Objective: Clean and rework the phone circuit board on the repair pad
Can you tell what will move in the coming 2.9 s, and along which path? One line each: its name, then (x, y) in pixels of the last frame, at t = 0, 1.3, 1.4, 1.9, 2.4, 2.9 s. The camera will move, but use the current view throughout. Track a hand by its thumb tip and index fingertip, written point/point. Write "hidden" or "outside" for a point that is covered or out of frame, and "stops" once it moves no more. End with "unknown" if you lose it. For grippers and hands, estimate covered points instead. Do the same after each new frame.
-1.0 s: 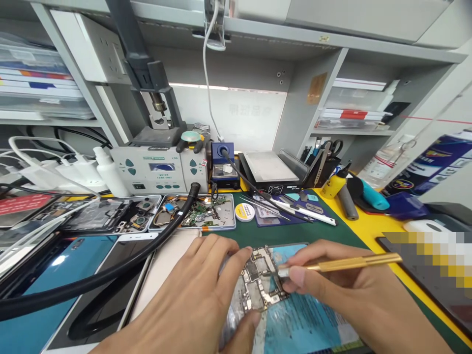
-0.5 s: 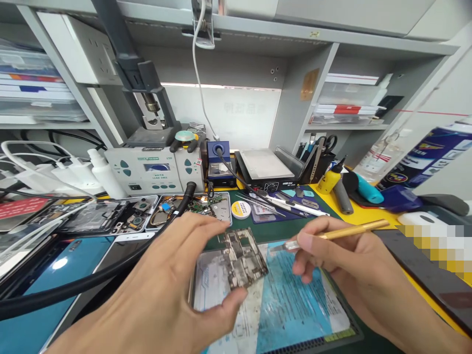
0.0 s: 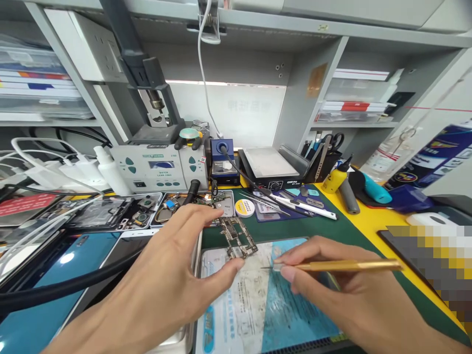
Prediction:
phone circuit board: (238, 239) (242, 251) stops
gold-handled precision knife: (333, 265) (352, 286) (352, 285) (340, 297) (327, 267) (328, 266)
left hand: (234, 254)/(229, 216) (230, 272)/(235, 245) (230, 271)/(234, 246) (227, 277)/(242, 249) (236, 308)/(263, 277) (245, 312)/(264, 281)
right hand: (285, 264)/(284, 275) (295, 275)/(292, 283) (293, 272)/(291, 279) (288, 282)/(277, 281) (281, 262)/(271, 268) (280, 262)/(273, 270)

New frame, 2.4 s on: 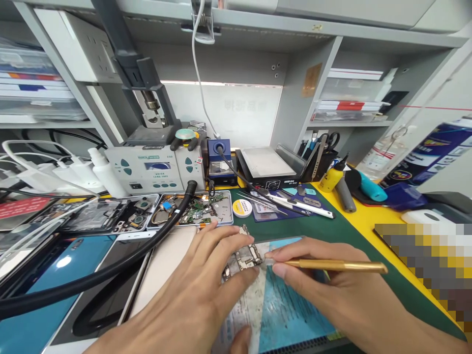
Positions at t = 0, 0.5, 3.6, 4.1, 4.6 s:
phone circuit board: (241, 256) (242, 253) (240, 262) (240, 253) (261, 288)
gold-handled precision knife: (323, 265) (324, 265) (319, 265) (312, 265) (331, 242)
left hand: (233, 309)/(260, 277) (243, 313)/(261, 281) unknown
right hand: (277, 262)/(268, 268) (277, 262)/(270, 270) (274, 268)/(271, 271) (279, 264)/(272, 272) (303, 239)/(293, 260)

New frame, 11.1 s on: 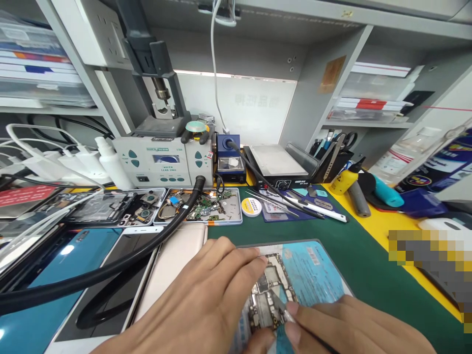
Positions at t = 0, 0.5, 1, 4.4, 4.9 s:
gold-handled precision knife: hidden hidden (423, 336) (357, 265) (359, 250)
left hand: (247, 321)/(260, 263) (260, 297)/(273, 291) (244, 281)/(259, 285) unknown

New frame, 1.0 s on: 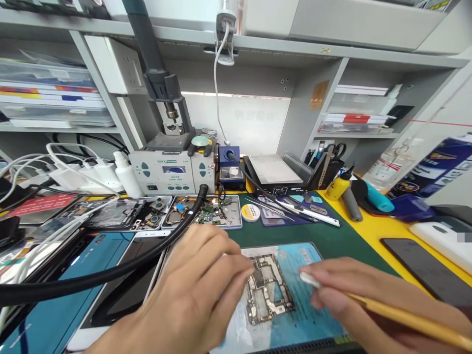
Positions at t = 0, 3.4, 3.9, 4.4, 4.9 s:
phone circuit board: (268, 289) (268, 289) (268, 289) (267, 288) (257, 255)
gold-handled precision knife: (380, 309) (334, 258) (337, 246) (337, 261) (369, 270)
right hand: (319, 280)/(308, 278) (306, 264)/(297, 274) (305, 243)/(304, 276) (297, 267)/(293, 277) (321, 262)/(319, 267)

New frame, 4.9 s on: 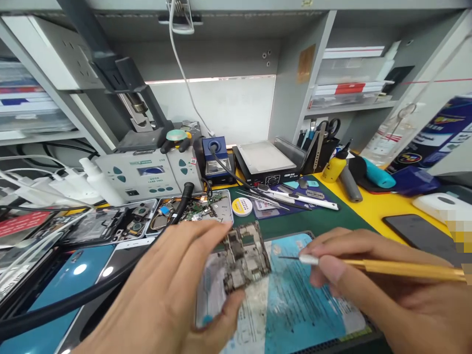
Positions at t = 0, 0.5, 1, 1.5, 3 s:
phone circuit board: (244, 257) (244, 255) (256, 266) (253, 260) (257, 268)
gold-handled precision knife: (372, 266) (361, 264) (367, 301) (367, 301) (357, 241)
left hand: (222, 280)/(227, 228) (231, 279)/(233, 234) (242, 293)/(243, 247) (235, 294)/(255, 267) outside/(274, 324)
right hand: (315, 259)/(313, 268) (298, 268)/(296, 282) (309, 288)/(307, 302) (310, 288)/(307, 300) (305, 246)/(302, 255)

